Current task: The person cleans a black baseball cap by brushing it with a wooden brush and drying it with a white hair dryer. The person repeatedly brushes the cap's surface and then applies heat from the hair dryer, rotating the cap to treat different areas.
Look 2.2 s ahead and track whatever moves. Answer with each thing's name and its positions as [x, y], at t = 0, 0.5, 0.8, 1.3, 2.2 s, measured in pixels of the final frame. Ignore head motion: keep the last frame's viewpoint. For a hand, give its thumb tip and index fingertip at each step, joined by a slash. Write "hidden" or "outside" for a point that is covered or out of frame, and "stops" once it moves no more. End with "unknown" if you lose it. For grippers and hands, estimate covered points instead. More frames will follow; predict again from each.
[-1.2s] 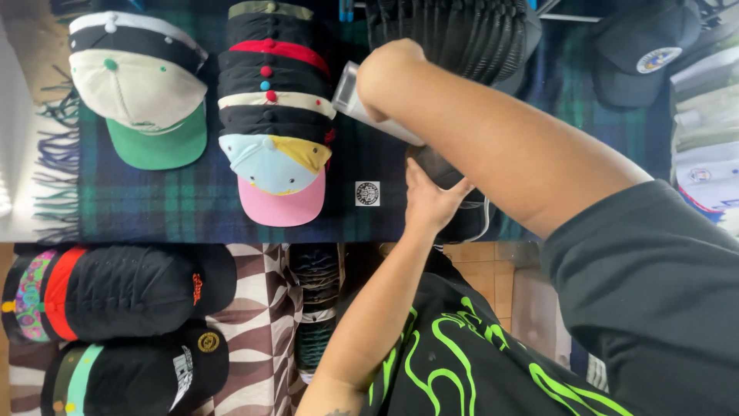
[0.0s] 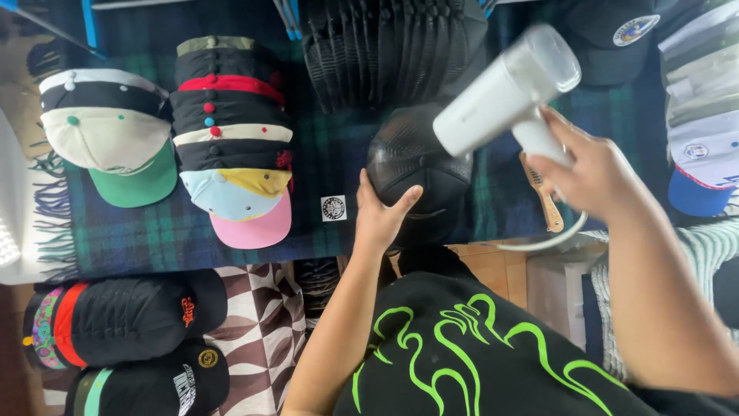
white hair dryer: [510, 98] [512, 78] [520, 163] [502, 84] [529, 141]
left hand: [417, 188]/[360, 171] [444, 141]/[430, 117] stops
right hand: [534, 162]/[545, 108] [538, 120]/[537, 89] [536, 203]/[533, 182] [525, 124]/[518, 102] [549, 182]/[539, 181]

